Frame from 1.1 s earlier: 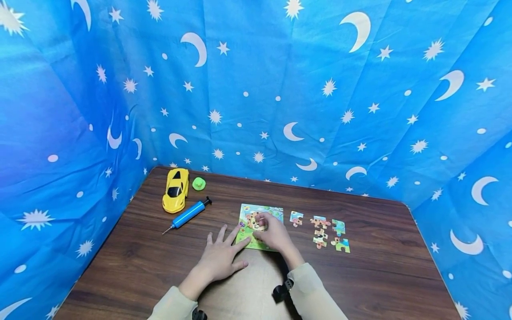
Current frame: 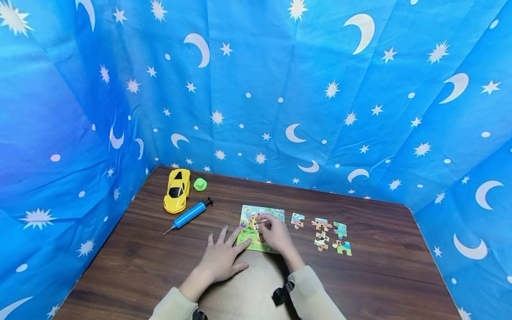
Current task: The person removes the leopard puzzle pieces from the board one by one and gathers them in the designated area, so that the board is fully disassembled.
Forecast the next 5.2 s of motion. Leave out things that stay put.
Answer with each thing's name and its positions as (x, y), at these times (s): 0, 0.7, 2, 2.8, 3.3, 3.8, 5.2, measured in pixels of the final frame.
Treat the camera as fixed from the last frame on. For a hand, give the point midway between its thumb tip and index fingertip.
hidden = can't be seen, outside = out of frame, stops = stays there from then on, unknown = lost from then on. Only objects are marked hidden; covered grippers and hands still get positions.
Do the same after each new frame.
jigsaw piece with blue and green edge: (254, 223) (280, 227) (297, 235) stops
green corner jigsaw piece with leopard tail: hidden (277, 245) (277, 245) (277, 245) (276, 243) (276, 240) (297, 239)
right hand: (261, 221) (289, 223) (310, 233) (282, 241) (281, 243) (281, 243) (307, 237)

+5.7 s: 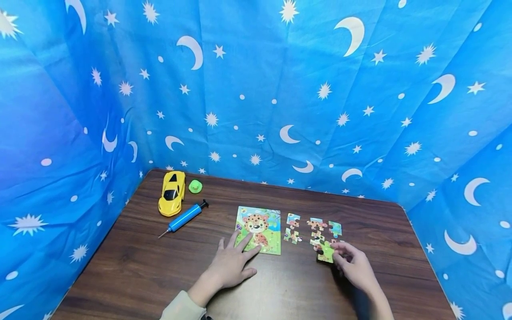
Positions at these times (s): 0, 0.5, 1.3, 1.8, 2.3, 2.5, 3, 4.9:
green corner jigsaw piece with leopard tail: (326, 252) (340, 264) stops
right hand: (334, 249) (348, 261) (352, 259) (337, 251) (298, 241) (281, 239) (267, 243) (266, 244)

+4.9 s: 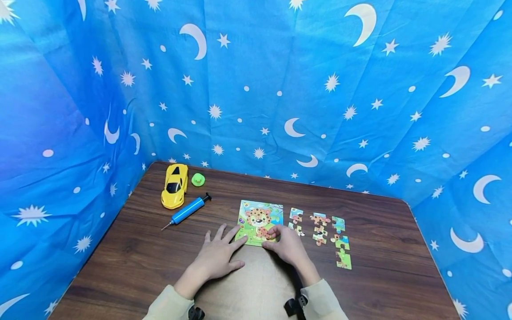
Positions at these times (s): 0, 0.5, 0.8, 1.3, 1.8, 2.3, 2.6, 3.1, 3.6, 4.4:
jigsaw piece with orange leopard body: (260, 236) (259, 235) (259, 235) (265, 234) (287, 237) (319, 246) (323, 253) (321, 254) (320, 254) hidden
right hand: (269, 239) (269, 234) (270, 234) (276, 231) (297, 235) (330, 246) (334, 252) (333, 253) (332, 251) (288, 237)

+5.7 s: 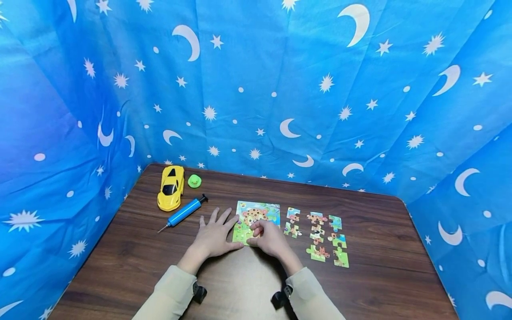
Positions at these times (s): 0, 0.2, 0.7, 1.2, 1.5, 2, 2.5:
green grass corner jigsaw piece: (242, 236) (242, 235) (243, 234) (242, 233) (244, 233) (268, 234) hidden
right hand: (252, 235) (253, 234) (254, 231) (253, 230) (254, 229) (277, 230) unknown

